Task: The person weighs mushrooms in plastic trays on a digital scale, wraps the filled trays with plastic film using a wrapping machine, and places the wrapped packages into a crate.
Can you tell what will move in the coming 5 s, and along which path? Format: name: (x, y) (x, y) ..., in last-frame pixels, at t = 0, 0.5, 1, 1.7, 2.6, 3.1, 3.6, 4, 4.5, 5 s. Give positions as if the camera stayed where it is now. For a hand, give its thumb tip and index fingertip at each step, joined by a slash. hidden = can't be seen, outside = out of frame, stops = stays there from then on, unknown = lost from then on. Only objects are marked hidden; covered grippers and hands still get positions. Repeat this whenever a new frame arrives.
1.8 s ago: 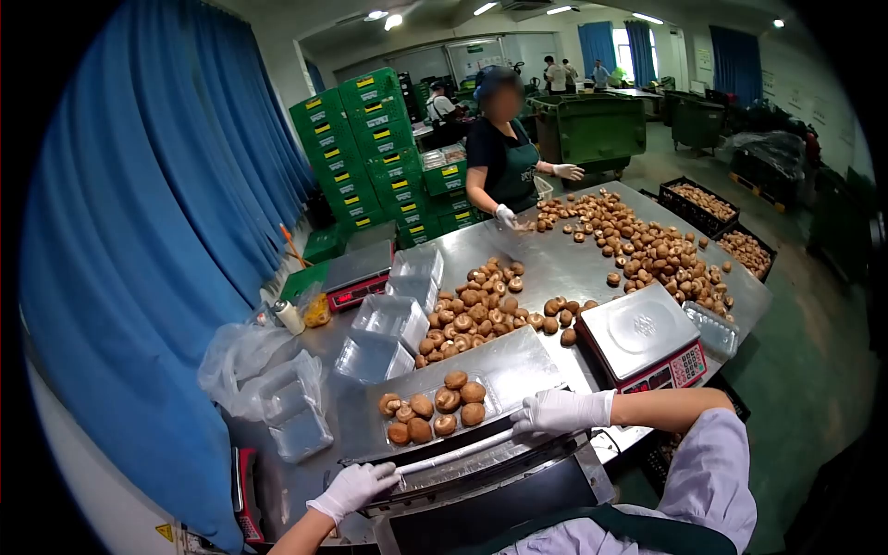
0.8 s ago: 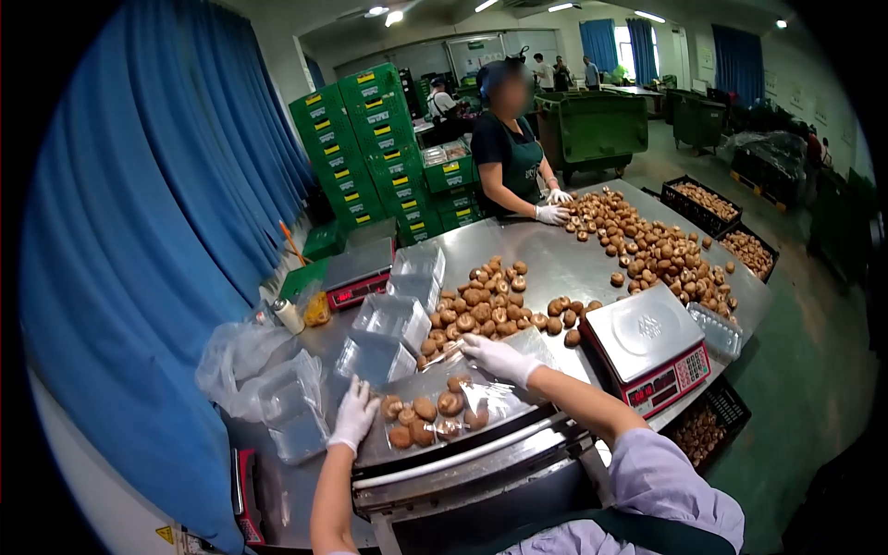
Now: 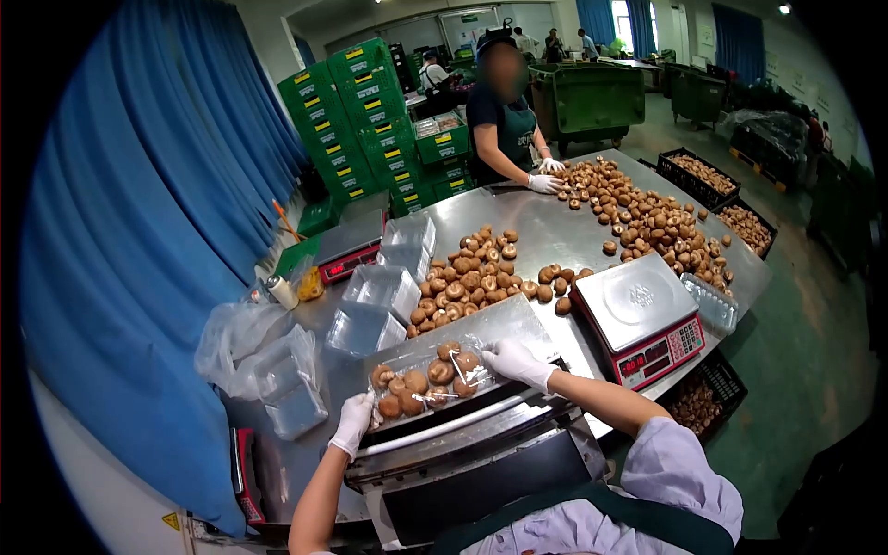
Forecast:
clear plastic tray of mushrooms: (429, 382) (484, 492) (498, 508) (528, 506) (480, 515) outside outside outside hidden hidden
sheet of clear plastic film: (429, 382) (484, 488) (498, 504) (527, 501) (474, 516) outside outside hidden hidden hidden
left hand: (371, 393)/(377, 408) (426, 513)/(429, 521) (472, 525)/(480, 529) (497, 509)/(506, 513) (438, 531)/(442, 535) outside outside outside (438, 485)/(436, 481) (615, 387)/(613, 383)
right hand: (483, 356)/(487, 362) (541, 465)/(544, 461) (557, 491)/(548, 478) (583, 426)/(549, 456) (511, 480)/(503, 478) (500, 483)/(498, 487) (496, 485)/(494, 489) (534, 466)/(528, 459) (700, 306)/(701, 298) (704, 324)/(705, 322)

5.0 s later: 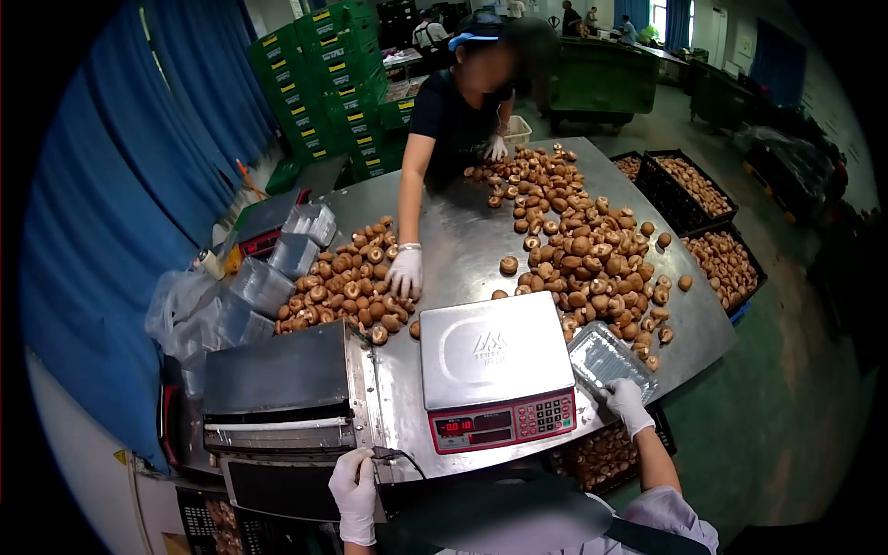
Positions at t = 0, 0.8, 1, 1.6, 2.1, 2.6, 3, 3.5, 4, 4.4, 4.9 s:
clear plastic tray: (610, 364) (571, 330) (490, 350) stops
handful of brown mushrooms: hidden hidden hidden hidden (389, 306) (389, 306) (386, 313) (390, 316) (397, 301) (432, 295) (493, 341)
left hand: (366, 461)/(366, 456) (398, 395)/(406, 391) (396, 379)/(401, 373) (391, 370)/(392, 368) (372, 350)/(387, 346) (367, 342)/(373, 323) (365, 336)/(372, 317) (355, 329)/(377, 315) (358, 295)/(379, 294) (399, 273)/(426, 275) (483, 309)/(496, 311)
right hand: (600, 394)/(604, 391) (580, 353)/(580, 347) (526, 377)/(528, 366) (546, 352)/(546, 340) (472, 261)/(468, 262) (391, 242)/(382, 253) (358, 260)/(349, 275) (359, 276)/(358, 295) (368, 269)/(372, 286) (415, 261)/(417, 269) (500, 323)/(505, 305)

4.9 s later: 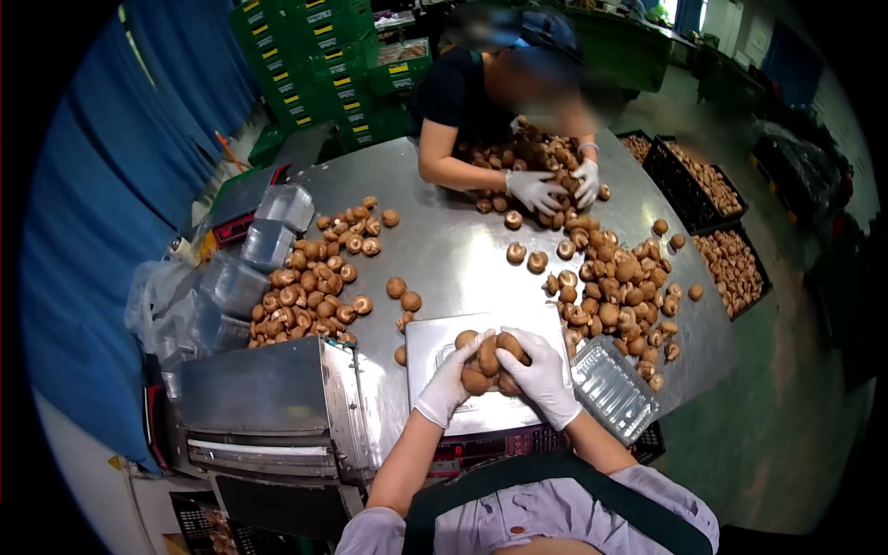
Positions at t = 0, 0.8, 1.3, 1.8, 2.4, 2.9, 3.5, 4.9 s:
handful of brown mushrooms: (488, 362) (485, 371) (495, 369) (497, 369) (497, 369) (497, 369) (504, 366) (511, 366)
brown mushroom: hidden (477, 453) (477, 453) (477, 453) (477, 453) (474, 459) (552, 339) (552, 345)
left hand: (479, 331)/(493, 331) (468, 353)/(445, 319) (478, 361)/(471, 342) (429, 395)/(424, 381) (435, 467)/(420, 471) (426, 414)/(413, 403) (473, 405)/(473, 365) (505, 354)/(499, 324)
right hand: (499, 352)/(505, 329) (509, 347)/(506, 330) (522, 340)/(519, 332) (573, 350)/(567, 339) (545, 411)/(538, 398) (494, 456)/(482, 447) (563, 344)/(562, 340) (546, 316)/(549, 302)

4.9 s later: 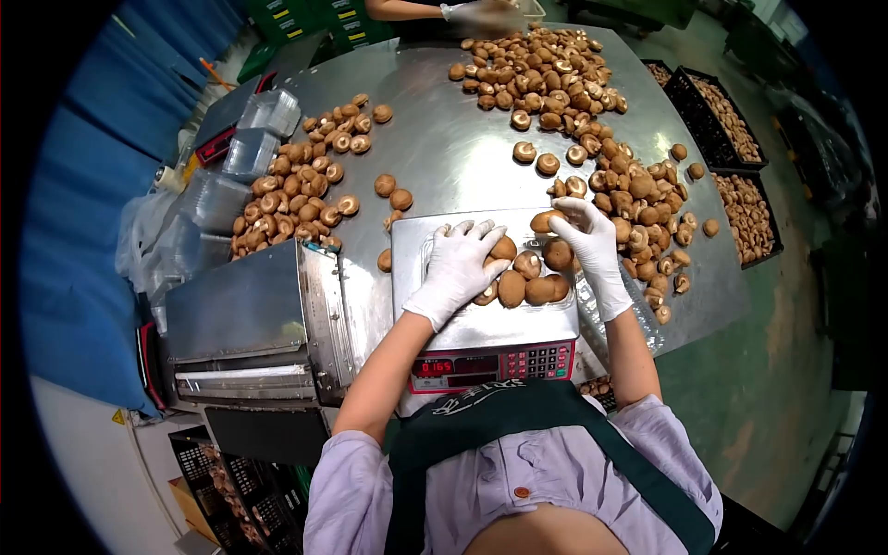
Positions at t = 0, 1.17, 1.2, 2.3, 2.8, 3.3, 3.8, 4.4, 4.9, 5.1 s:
brown mushroom: (548, 222) (574, 232) (574, 233) (573, 239) (563, 233) (564, 243) (542, 245) (531, 256) stops
left hand: (503, 260)/(498, 224) (524, 260)/(536, 253) (524, 259)/(534, 251) (520, 231)/(523, 231) (523, 232)/(532, 234) (517, 228)/(530, 224) (501, 218)/(511, 215) (362, 257)/(357, 247) (371, 253)/(360, 237) (404, 246)/(398, 229)
right hand: (553, 219)/(557, 204) (598, 223)/(577, 222) (598, 223)/(577, 223) (598, 223)/(577, 222) (591, 219)/(569, 219) (575, 256)/(567, 221) (543, 266)/(555, 216) (582, 248)/(584, 231) (591, 261)/(589, 247) (574, 261)/(580, 239)

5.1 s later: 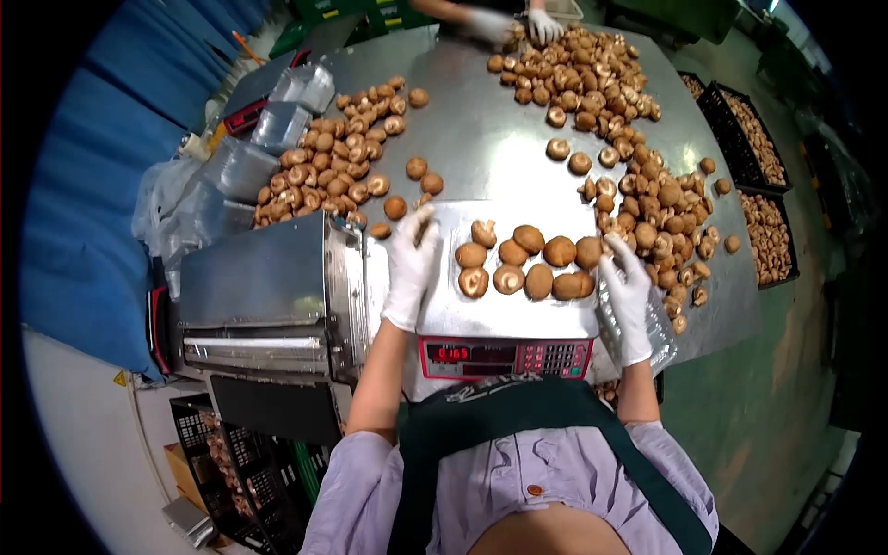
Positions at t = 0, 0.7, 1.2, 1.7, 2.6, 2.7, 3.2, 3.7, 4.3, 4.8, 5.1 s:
left hand: (435, 228)/(430, 210) (488, 262)/(507, 229) (388, 234)/(388, 224) (395, 232)/(383, 221) (420, 246)/(420, 225) (436, 267)/(438, 237) (451, 274)/(455, 250) (455, 276)/(459, 251) (459, 273)/(463, 253) (458, 266)/(461, 249) (416, 248)/(416, 236)
right hand: (602, 260)/(608, 239) (553, 262)/(560, 239) (575, 258)/(583, 231) (592, 256)/(598, 236) stops

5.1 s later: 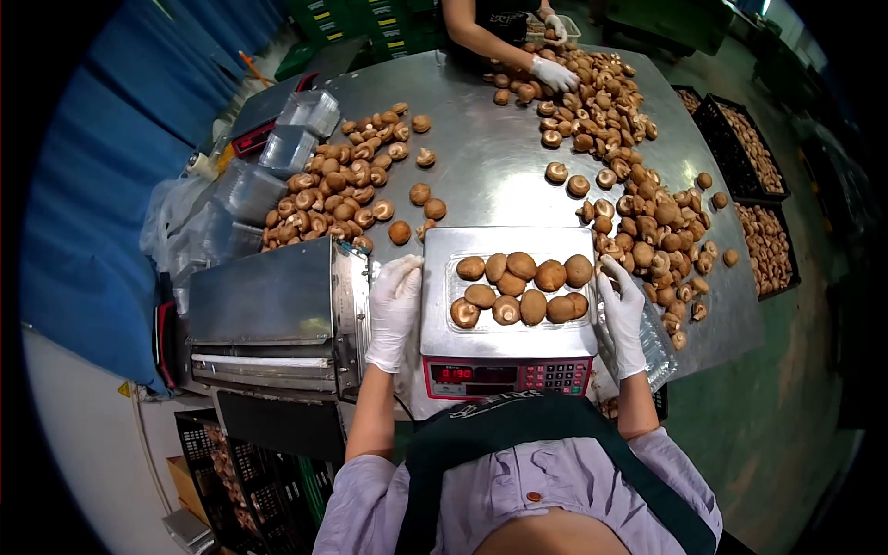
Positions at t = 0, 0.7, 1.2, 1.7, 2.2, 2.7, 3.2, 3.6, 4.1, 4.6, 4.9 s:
clear plastic tray: (520, 290) (519, 289) (441, 281) (257, 306) (230, 316) (230, 316) (230, 316) (229, 314) (230, 316) (226, 399) (283, 420)
handful of brown mushrooms: (520, 290) (519, 289) (441, 281) (256, 304) (230, 316) (230, 316) (230, 316) (229, 314) (230, 316) (226, 399) (283, 420)
brown mushroom: (551, 275) (548, 275) (476, 267) (267, 294) (246, 302) (246, 302) (246, 302) (248, 302) (249, 305) hidden hidden
sheet of clear plastic film: hidden hidden hidden hidden (242, 370) (221, 393) (248, 285) (244, 301) (246, 308) (240, 390) (291, 414)
left hand: (419, 273)/(420, 261) (443, 297)/(445, 290) (364, 289)/(365, 278) (223, 311)/(227, 306) (197, 360)/(204, 352) (176, 385)/(180, 391) (215, 285)/(209, 264) (205, 304)/(220, 305) (208, 307)/(217, 310) (200, 388)/(206, 385) (250, 406)/(257, 414)
right hand: (601, 277)/(605, 259) (589, 291)/(592, 288) (528, 283)/(532, 281) (290, 304)/(303, 299) (281, 351)/(274, 339) (269, 425)/(264, 417) (263, 264)/(255, 239) (249, 270)/(265, 276) (268, 293)/(281, 288) (271, 398)/(284, 402) (317, 416)/(331, 421)

